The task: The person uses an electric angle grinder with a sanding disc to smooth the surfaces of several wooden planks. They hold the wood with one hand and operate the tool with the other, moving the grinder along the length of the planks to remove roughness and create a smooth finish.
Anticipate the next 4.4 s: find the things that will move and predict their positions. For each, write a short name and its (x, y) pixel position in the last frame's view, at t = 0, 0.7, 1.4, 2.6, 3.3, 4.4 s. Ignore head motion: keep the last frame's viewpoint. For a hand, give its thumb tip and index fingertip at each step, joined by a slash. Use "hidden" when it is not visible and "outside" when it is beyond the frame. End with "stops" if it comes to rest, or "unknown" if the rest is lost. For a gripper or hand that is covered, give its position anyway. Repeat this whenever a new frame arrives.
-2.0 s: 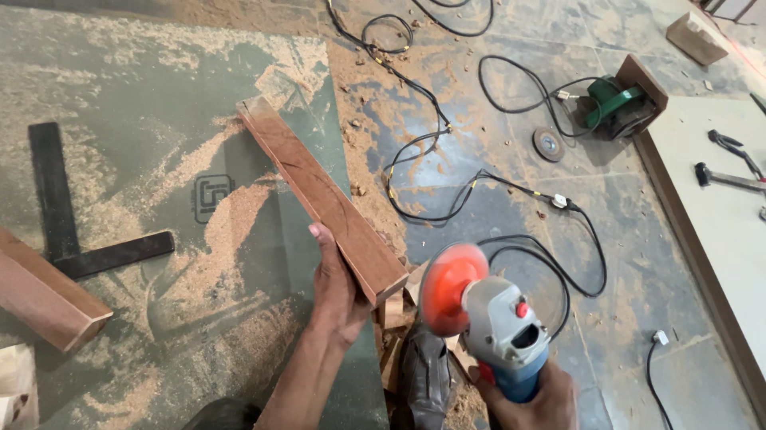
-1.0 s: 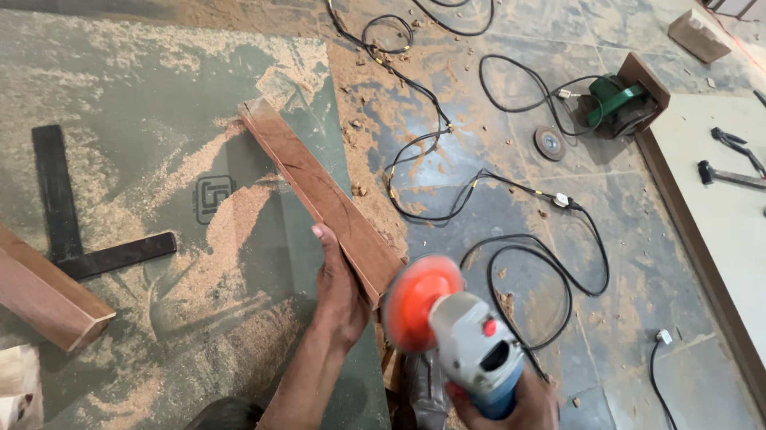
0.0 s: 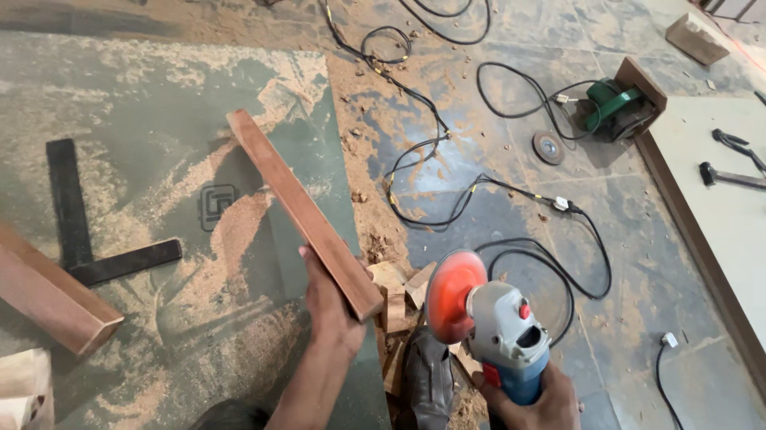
blue angle grinder with orange disc: (505, 331) (452, 344) (455, 343) (456, 346) (466, 344) (481, 334)
left hand: (306, 253)/(346, 253) (305, 238)/(347, 240) (306, 239)/(350, 238) (308, 238)/(345, 243) (306, 237)/(344, 237) (295, 241)/(344, 235)
right hand: (481, 379)/(503, 349) (435, 388)/(465, 335) (438, 389)/(468, 335) (441, 393)/(470, 337) (443, 391)/(469, 344) (454, 382)/(480, 342)

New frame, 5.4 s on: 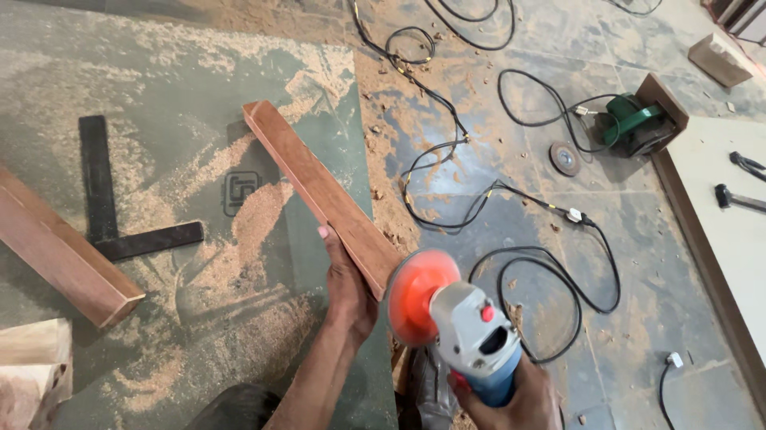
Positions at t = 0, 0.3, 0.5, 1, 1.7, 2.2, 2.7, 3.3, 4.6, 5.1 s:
blue angle grinder with orange disc: (474, 332) (469, 337) (500, 324) (486, 328) (479, 333) (470, 346) (518, 327) (501, 326) (462, 334) (484, 326)
right hand: (455, 381)/(477, 338) (454, 382)/(479, 340) (473, 369)/(497, 340) (465, 375)/(490, 341) (456, 378)/(486, 338) (453, 392)/(483, 340) (489, 374)/(505, 344) (478, 371)/(498, 343) (444, 385)/(473, 329) (459, 376)/(482, 335)

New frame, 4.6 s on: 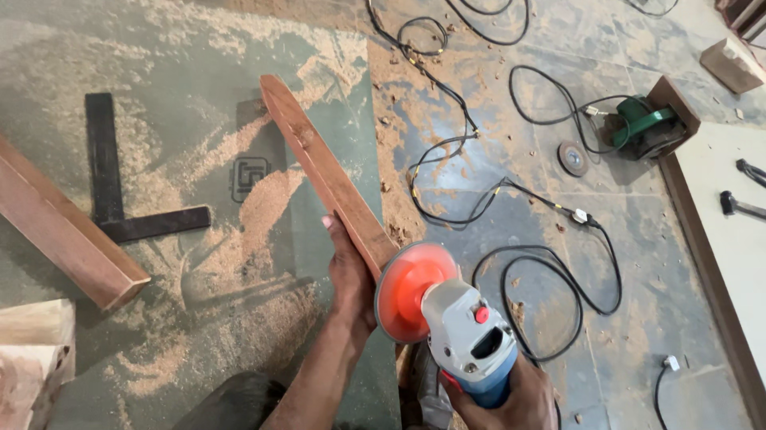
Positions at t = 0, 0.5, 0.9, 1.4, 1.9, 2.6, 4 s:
blue angle grinder with orange disc: (468, 333) (490, 326) (496, 321) (468, 333) (479, 336) (522, 333) (473, 336)
left hand: (325, 222)/(362, 222) (329, 222)/(363, 222) (331, 220)/(374, 220) (332, 217)/(369, 220) (331, 220)/(366, 224) (359, 220)/(363, 228) (347, 215)/(360, 230)
right hand: (448, 383)/(479, 328) (463, 375)/(487, 335) (467, 367)/(491, 337) (450, 379)/(482, 330) (454, 383)/(484, 338) (492, 375)/(516, 347) (451, 382)/(479, 337)

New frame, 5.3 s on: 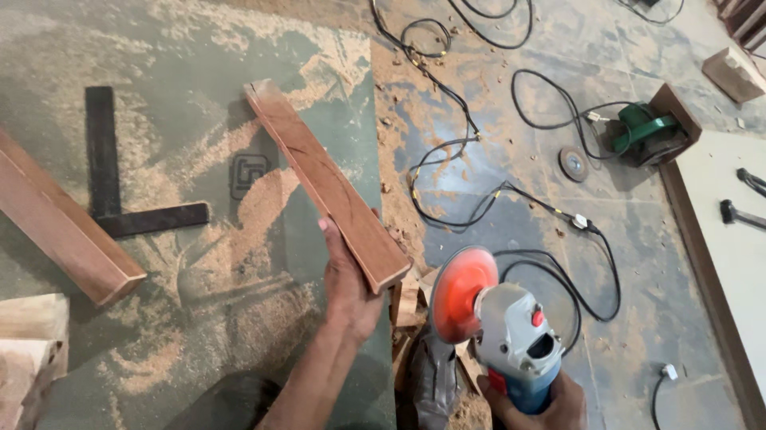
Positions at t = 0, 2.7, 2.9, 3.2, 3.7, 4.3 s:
blue angle grinder with orange disc: (517, 336) hidden hidden hidden hidden (600, 347)
tapered reddish-brown wooden piece: (327, 185) (158, 168) outside outside stops
wide pale plank with reddish patch: (29, 377) (29, 377) (29, 377) outside outside (268, 298)
left hand: (320, 226)/(372, 215) (255, 205)/(232, 204) (70, 145)/outside outside outside/(22, 416) (91, 400)/(185, 338)

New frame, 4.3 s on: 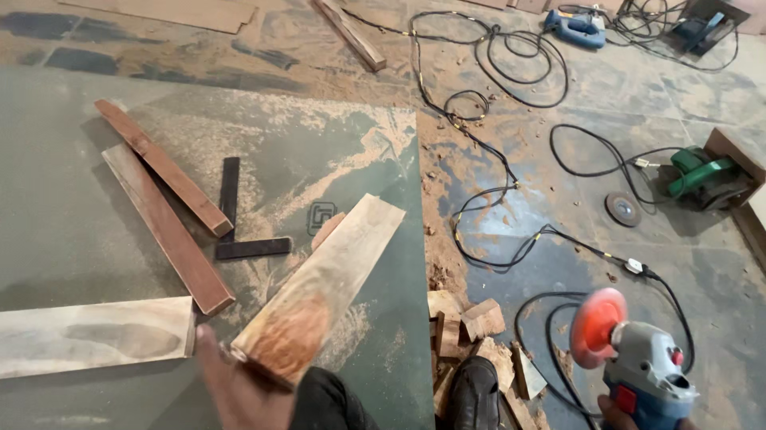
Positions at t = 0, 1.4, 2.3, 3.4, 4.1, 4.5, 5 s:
blue angle grinder with orange disc: (646, 370) (419, 304) (477, 299) (564, 261) (582, 286) (537, 279) (390, 304)
wide pale plank with reddish patch: (323, 287) (381, 279) (381, 274) (393, 280) (386, 247) (365, 242) (389, 250)
left hand: (220, 332)/(271, 314) (336, 339)/(320, 302) (307, 282)/(320, 281) (311, 292)/(319, 296) (333, 296)/(311, 280) (332, 293)/(319, 279) (325, 334)/(312, 312)
right hand: (602, 394)/(632, 368) (428, 339)/(437, 309) (477, 345)/(488, 315) (544, 277)/(561, 271) (562, 309)/(578, 309) (519, 311)/(538, 303) (401, 339)/(406, 300)

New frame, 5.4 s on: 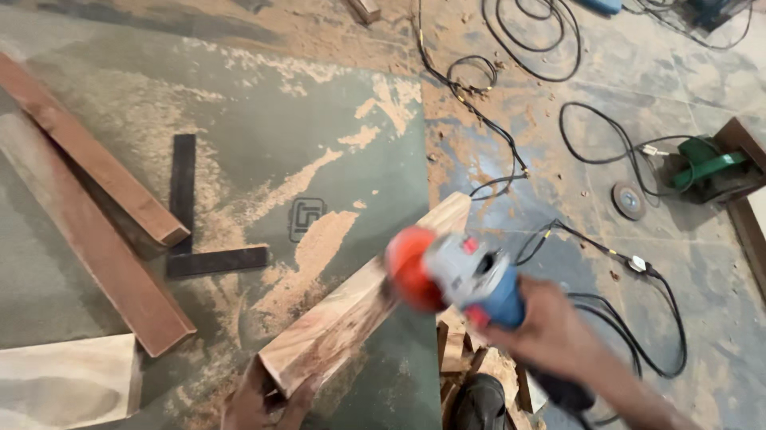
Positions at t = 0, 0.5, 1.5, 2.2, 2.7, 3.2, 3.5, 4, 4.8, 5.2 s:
blue angle grinder with orange disc: (476, 283) (575, 291) (391, 402) (600, 291) (669, 366) (683, 396) (651, 385) (579, 366) (534, 354) (555, 349)
wide pale plank with reddish patch: (363, 301) (358, 301) (359, 284) (351, 282) (365, 252) (383, 217) (374, 208) (361, 231) stops
left hand: (310, 374)/(287, 332) (273, 360)/(258, 332) (247, 338)/(262, 335) (252, 302)/(242, 285) (443, 280)/(440, 210) (451, 309)/(391, 241) (441, 277)/(367, 250) (350, 241)/(380, 213) (354, 240)/(391, 223) (357, 242)/(390, 221)
right hand: (476, 328)/(483, 297) (555, 310)/(562, 297) outside/(423, 376) (584, 299)/(589, 294) (649, 381)/(647, 384) (662, 410)/(653, 409) (627, 406)/(626, 395) (553, 418)/(570, 392) (509, 409)/(532, 368) (528, 401)/(552, 367)

